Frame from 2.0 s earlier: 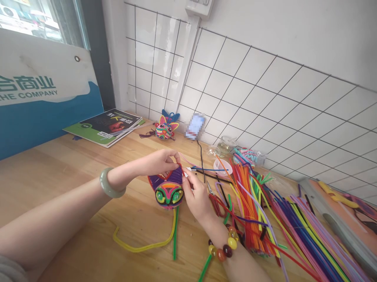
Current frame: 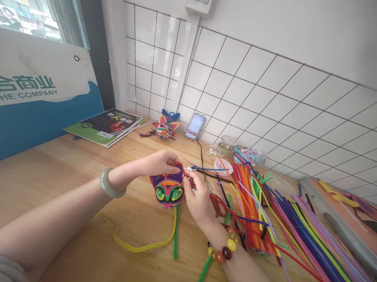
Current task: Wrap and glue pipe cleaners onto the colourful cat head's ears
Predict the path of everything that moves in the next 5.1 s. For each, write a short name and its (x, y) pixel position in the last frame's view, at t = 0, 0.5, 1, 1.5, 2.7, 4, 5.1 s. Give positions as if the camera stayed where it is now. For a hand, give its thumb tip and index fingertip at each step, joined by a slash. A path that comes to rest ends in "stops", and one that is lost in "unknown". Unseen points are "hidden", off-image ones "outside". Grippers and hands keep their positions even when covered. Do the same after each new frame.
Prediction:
left hand: (180, 171)/(180, 172) (184, 171)/(180, 173) (181, 170)/(179, 171) (180, 170)/(178, 172) (178, 168)/(177, 169) (178, 166)/(178, 163) (178, 167)/(177, 163)
right hand: (187, 179)/(183, 173) (187, 179)/(182, 172) (187, 182)/(184, 180) (184, 185)/(178, 180) (183, 187)/(178, 181) (186, 186)/(179, 177) (185, 186)/(177, 177)

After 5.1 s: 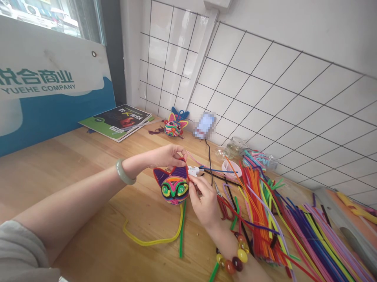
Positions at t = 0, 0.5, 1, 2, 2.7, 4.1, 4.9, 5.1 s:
left hand: (188, 166)/(186, 162) (188, 166)/(186, 162) (188, 166)/(186, 162) (185, 168)/(185, 164) (185, 167)/(186, 163) (186, 165)/(185, 162) (190, 154)/(182, 162) (191, 162)/(182, 165)
right hand: (193, 185)/(186, 175) (193, 185)/(185, 176) (192, 186)/(184, 178) (181, 190)/(182, 177) (174, 196)/(182, 177) stops

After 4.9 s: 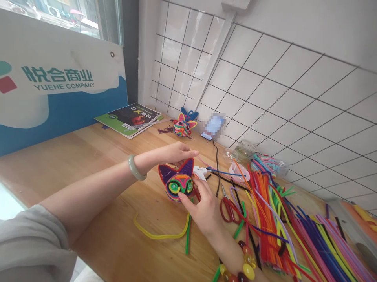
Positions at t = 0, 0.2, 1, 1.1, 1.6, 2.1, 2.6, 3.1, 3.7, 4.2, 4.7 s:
left hand: (201, 154)/(191, 162) (201, 162)/(191, 164) (195, 139)/(186, 143) (190, 133)/(182, 136) (190, 130)/(186, 141) (199, 157)/(199, 151) (173, 109)/(175, 114) (196, 141)/(189, 129) (184, 183)/(197, 148) (185, 190)/(201, 153) (187, 189)/(199, 149)

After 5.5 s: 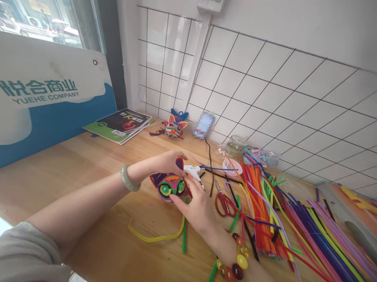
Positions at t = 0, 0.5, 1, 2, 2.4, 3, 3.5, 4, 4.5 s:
red pipe cleaner: hidden hidden hidden (205, 216) (206, 215) (196, 188) (198, 189) (198, 189) (206, 205)
left hand: (184, 175)/(187, 159) (184, 175)/(189, 159) (183, 175)/(191, 159) (191, 181)/(200, 164) (190, 182)/(201, 166) (186, 175)/(194, 160) (187, 176)/(194, 160) (187, 176)/(195, 163) (185, 170)/(189, 156)
right hand: (174, 194)/(182, 177) (173, 194)/(182, 177) (173, 195)/(181, 177) (186, 183)/(185, 185) (186, 186)/(184, 186) (189, 184)/(184, 181) (189, 185)/(182, 180) (190, 186)/(182, 181) (199, 179)/(193, 173)

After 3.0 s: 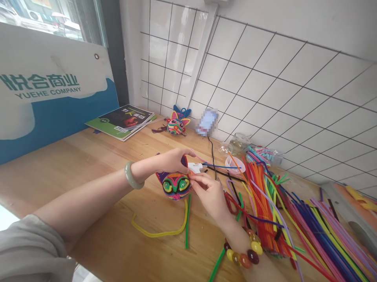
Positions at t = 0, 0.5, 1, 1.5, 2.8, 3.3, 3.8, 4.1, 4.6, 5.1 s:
purple-eared colourful cat head: (176, 183) (175, 182) (175, 182) (173, 176) (167, 172) (167, 173) (167, 173) (167, 172) (167, 167) (165, 163)
red pipe cleaner: (199, 185) (201, 186) (201, 186) (209, 203) (224, 172) (225, 171) (225, 171) (219, 165) (219, 176) (213, 180)
left hand: (189, 172)/(197, 157) (190, 173)/(197, 158) (190, 174)/(198, 160) (188, 168)/(192, 153) (181, 166)/(187, 153) (182, 166)/(187, 153) (182, 166)/(188, 154) (182, 165)/(187, 154) (181, 159)/(186, 148) (179, 154)/(183, 143)
right hand: (192, 181)/(187, 178) (192, 182)/(185, 177) (193, 183)/(185, 178) (203, 176)/(196, 170) (210, 167)/(203, 171) (212, 167)/(205, 169) (213, 167)/(206, 166) (210, 168)/(205, 166) (204, 174)/(201, 167) (200, 179)/(198, 174)

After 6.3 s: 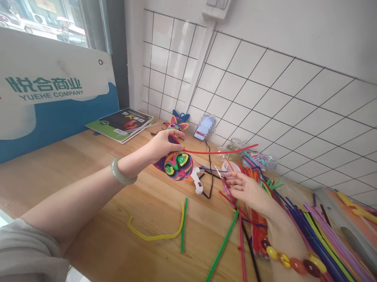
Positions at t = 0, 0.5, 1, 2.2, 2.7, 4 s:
purple-eared colourful cat head: (177, 162) (180, 168) (180, 179) (179, 185) (178, 184) (162, 181)
red pipe cleaner: (221, 153) (235, 164) (247, 187) (234, 177) (237, 179) (199, 156)
red-handled scissors: (224, 184) (208, 182) (204, 185) (201, 188) (200, 187) (234, 195)
left hand: (187, 149)/(185, 136) (191, 153)/(189, 140) (195, 162)/(197, 148) (197, 171)/(200, 158) (196, 171)/(200, 158) (180, 174)/(183, 167)
right hand: (227, 190)/(223, 177) (206, 188)/(202, 171) (205, 186)/(200, 172) (201, 187)/(200, 179) (200, 187)/(198, 179) (196, 182)/(195, 182)

